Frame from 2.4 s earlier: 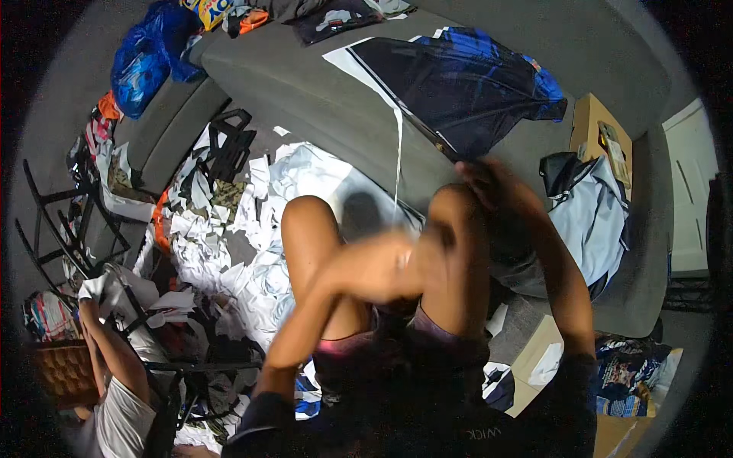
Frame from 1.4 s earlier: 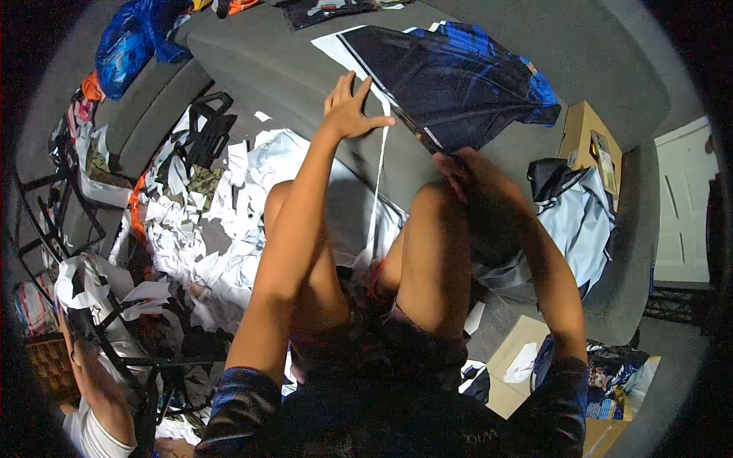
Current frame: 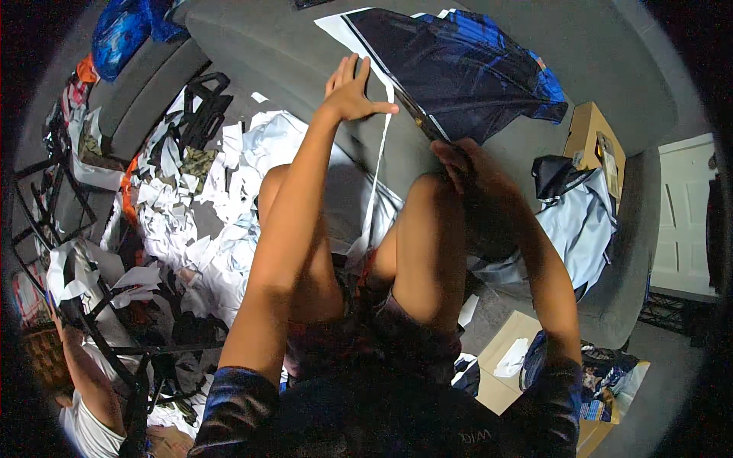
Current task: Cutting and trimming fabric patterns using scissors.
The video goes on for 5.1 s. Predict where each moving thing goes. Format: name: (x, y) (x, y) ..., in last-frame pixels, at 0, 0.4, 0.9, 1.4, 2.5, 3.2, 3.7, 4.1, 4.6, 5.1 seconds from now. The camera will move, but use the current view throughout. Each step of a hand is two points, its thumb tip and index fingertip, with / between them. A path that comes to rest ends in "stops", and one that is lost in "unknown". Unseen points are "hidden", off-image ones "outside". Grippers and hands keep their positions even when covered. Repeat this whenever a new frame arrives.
large black-handled scissors: (427, 128) (427, 128) (432, 129) (414, 109) (410, 106) (411, 107) (405, 100) (398, 94) stops
right hand: (449, 150)/(447, 160) (440, 163)/(448, 172) (453, 149)/(455, 165) (436, 130)/(444, 153) (425, 131)/(438, 148) (423, 125)/(441, 151) (427, 119)/(437, 146) (414, 114)/(425, 136) (415, 112)/(427, 133) (416, 107)/(429, 134)

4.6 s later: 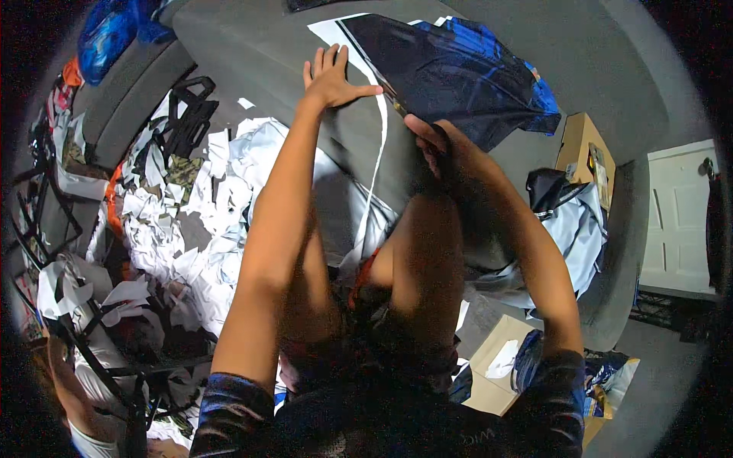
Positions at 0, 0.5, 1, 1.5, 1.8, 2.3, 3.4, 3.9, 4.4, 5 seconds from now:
large black-handled scissors: (402, 111) (399, 108) (398, 109) (402, 112) (391, 99) (387, 93) (379, 82) (377, 78) stops
right hand: (415, 128)/(426, 149) (415, 122)/(426, 149) (409, 125)/(429, 155) (414, 123)/(432, 156) (400, 106)/(419, 138) (395, 98)/(415, 131) (388, 85)/(408, 119) (383, 85)/(405, 116) stops

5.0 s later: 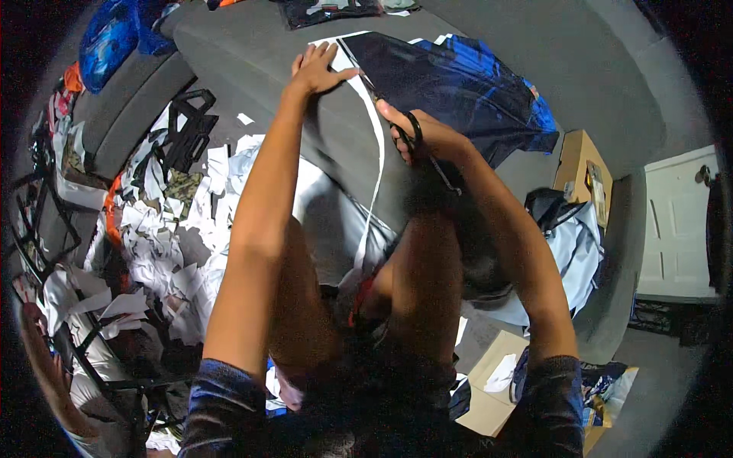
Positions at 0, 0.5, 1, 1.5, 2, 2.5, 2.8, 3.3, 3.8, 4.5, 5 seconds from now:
large black-handled scissors: (377, 98) (368, 90) (368, 90) (372, 97) (361, 77) (359, 76) (358, 77) (353, 67) (352, 68) (351, 64) (357, 74)
right hand: (382, 104)/(404, 139) (371, 96)/(396, 127) (372, 96)/(396, 127) (376, 96)/(396, 127) (367, 81)/(388, 112) (363, 83)/(384, 114) (362, 85)/(384, 115) (358, 66)/(377, 100) (356, 68)/(377, 101) (352, 64)/(372, 93) (363, 77)/(384, 105)

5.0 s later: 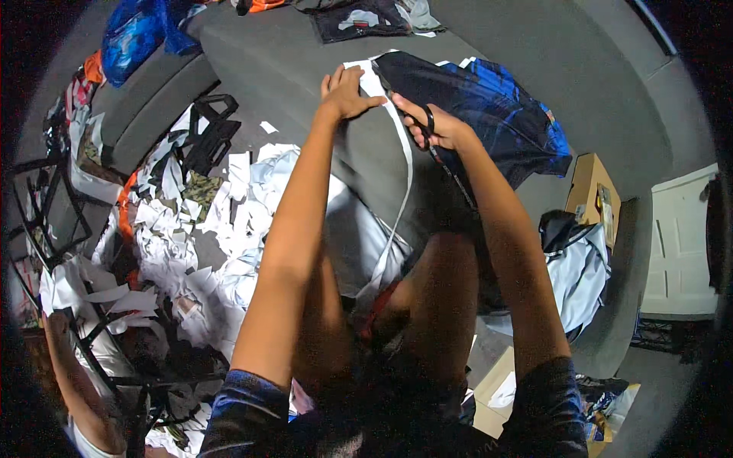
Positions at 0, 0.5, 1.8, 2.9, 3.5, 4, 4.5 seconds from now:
large black-handled scissors: (391, 94) (466, 164) (400, 219) (402, 220) (413, 228) (398, 234) (481, 282)
navy and blue printed fabric panel: (479, 109) (499, 137) (500, 172) stops
white fabric edge strip: (400, 128) (379, 149) (372, 169) (363, 160) (351, 158) (352, 153) (422, 198)
left hand: (382, 100)/(359, 71) (354, 129)/(345, 130) (342, 121)/(345, 116) (330, 116)/(335, 115) (328, 124)/(327, 122) (327, 116)/(328, 110) (368, 43)/(366, 29)
right hand: (398, 98)/(414, 126) (464, 187)/(457, 212) (410, 258)/(401, 279) (406, 255)/(403, 273) (415, 268)/(411, 288) (403, 283)/(403, 290) (461, 320)/(443, 328)

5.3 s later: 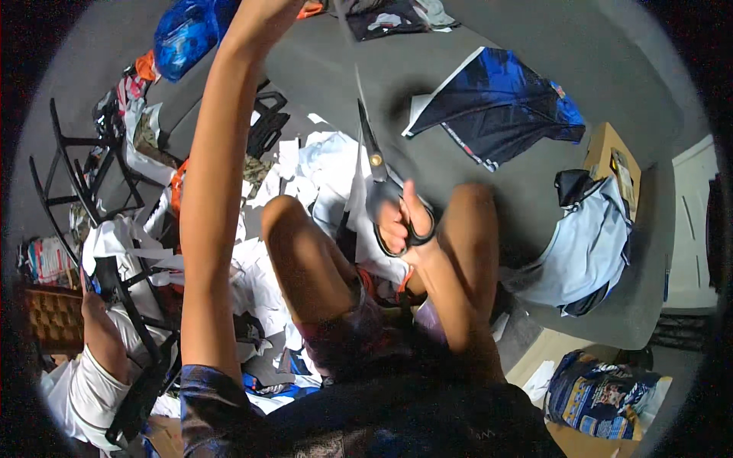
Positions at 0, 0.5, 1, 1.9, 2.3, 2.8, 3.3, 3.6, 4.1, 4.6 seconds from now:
large black-handled scissors: (380, 169) (400, 270) (360, 169) (401, 278) (383, 252) (383, 244) (367, 214) (362, 206) (393, 254) (379, 159)
white fabric edge strip: (353, 57) (352, 103) (343, 27) (335, 118) (349, 130) (345, 123) hidden hidden hidden (414, 57)
left hand: outside outside outside outside outside outside outside outside outside (371, 36)/(380, 34)
right hand: (418, 179)/(400, 217) (460, 283)/(402, 321) (398, 177)/(384, 219) (427, 335)/(408, 339) (406, 304)/(397, 309) (444, 259)/(395, 301) (430, 231)/(387, 271) (420, 214)/(388, 256) (451, 273)/(398, 308) (430, 181)/(394, 226)

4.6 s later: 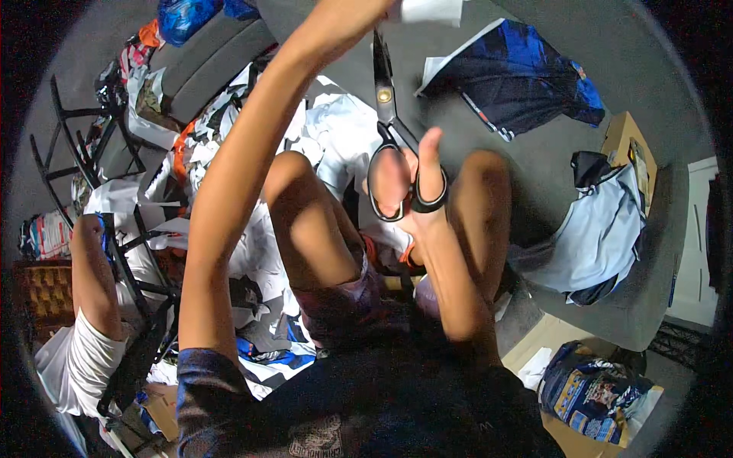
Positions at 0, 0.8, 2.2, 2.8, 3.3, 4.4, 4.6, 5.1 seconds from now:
large black-handled scissors: (387, 112) (396, 173) (403, 181) (587, 166) stops
navy and blue printed fabric panel: (514, 77) (514, 77) (514, 77) (540, 80) (544, 71) outside outside (493, 20)
white fabric edge strip: (429, 11) (422, 11) (356, 26) hidden hidden hidden hidden hidden
left hand: outside (380, 4)/(388, 2) (335, 15)/(337, 14) (430, 80)/(427, 66) (430, 23)/(430, 25) unknown
right hand: (442, 140)/(400, 185) (478, 211)/(409, 246) (438, 225)/(417, 252) (564, 182)/(570, 195) (525, 131)/(527, 116) unknown

